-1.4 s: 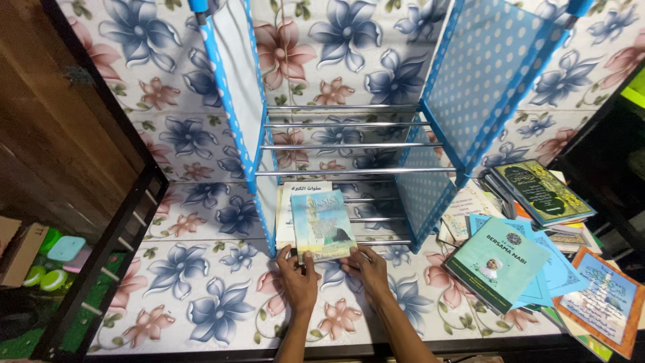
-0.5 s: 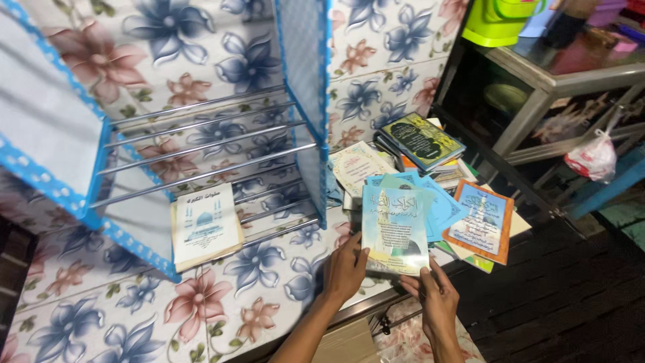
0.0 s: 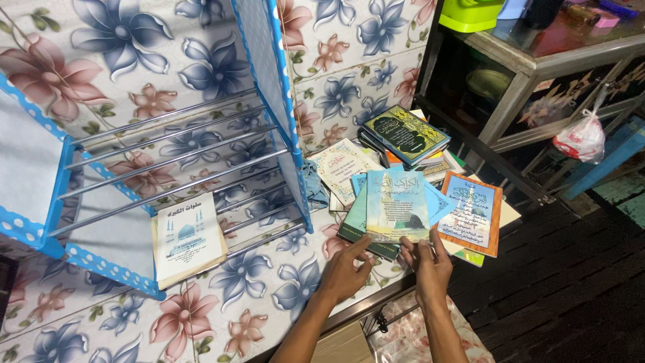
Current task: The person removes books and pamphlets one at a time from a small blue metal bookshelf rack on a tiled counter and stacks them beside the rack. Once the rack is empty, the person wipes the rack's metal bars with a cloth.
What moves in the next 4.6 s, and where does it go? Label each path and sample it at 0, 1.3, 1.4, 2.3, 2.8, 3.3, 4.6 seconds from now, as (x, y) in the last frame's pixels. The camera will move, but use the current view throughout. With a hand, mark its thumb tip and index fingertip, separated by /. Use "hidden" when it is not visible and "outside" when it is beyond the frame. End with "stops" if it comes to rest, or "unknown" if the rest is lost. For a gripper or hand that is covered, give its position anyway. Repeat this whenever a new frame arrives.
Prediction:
white booklet with blue mosque drawing: (187, 237) (187, 237) (187, 237) (219, 245) (335, 266) (392, 215) (335, 222)
left hand: (371, 264)/(368, 242) (202, 277)/(187, 266) (204, 274)/(191, 261) (209, 278)/(215, 285) (321, 295)/(324, 301) (373, 261)/(367, 240) (191, 273)/(174, 258)
right hand: (422, 243)/(434, 227) (215, 256)/(218, 242) (211, 259)/(212, 247) (252, 262)/(257, 242) (390, 274)/(386, 254) (432, 232)/(432, 222) (216, 257)/(224, 237)

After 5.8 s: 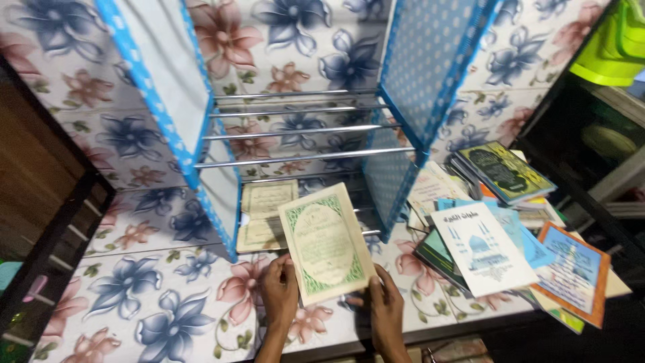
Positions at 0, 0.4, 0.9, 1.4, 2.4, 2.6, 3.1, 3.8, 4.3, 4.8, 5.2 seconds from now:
cream booklet with green oval ornament: (326, 243) (474, 271) (475, 244) stops
worn stained beige booklet: (264, 215) (264, 215) (264, 215) (264, 215) (291, 210) (292, 212) (305, 216) (321, 213) (324, 212) (322, 213) (357, 260)
white booklet with green dome picture: hidden hidden hidden hidden hidden hidden (281, 257) (368, 291) (513, 248) (538, 243) (538, 243)
left hand: (290, 259)/(292, 254) (414, 293)/(407, 270) (436, 286)/(437, 265) (277, 256)/(268, 239) (277, 252)/(253, 234) (279, 251)/(261, 235) (279, 253)/(266, 234) (278, 250)/(278, 246) (320, 241)/(308, 244) (322, 242)/(318, 238) (337, 293)/(333, 278)
right hand: (374, 279)/(370, 266) (503, 332)/(496, 316) (497, 322)/(507, 309) (343, 269)/(338, 257) (320, 233)/(317, 235) (324, 234)/(320, 235) (333, 238)/(320, 242) (447, 282)/(431, 279) (524, 273)/(508, 277) (499, 297)/(491, 281) (451, 300)/(424, 293)

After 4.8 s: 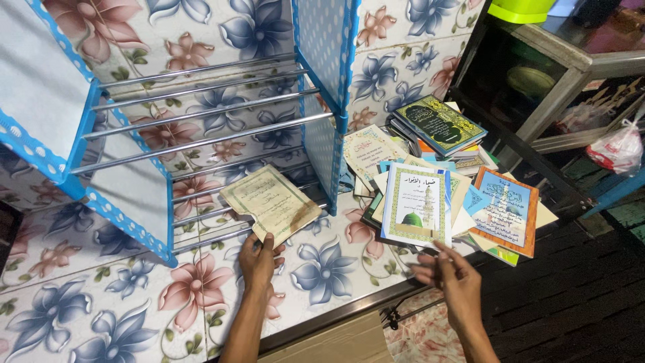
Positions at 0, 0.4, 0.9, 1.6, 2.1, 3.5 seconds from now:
worn stained beige booklet: (271, 205) (314, 246) (401, 231) (434, 201) stops
left hand: (270, 235)/(268, 232) (290, 284)/(287, 270) (389, 295)/(380, 267) (358, 249)/(361, 237) (196, 220)/(184, 196) (252, 182)/(251, 163)
right hand: (443, 257)/(437, 243) (398, 269)/(376, 267) (463, 279)/(465, 254) (459, 253)/(467, 235) (358, 213)/(351, 200) (400, 88)/(394, 88)

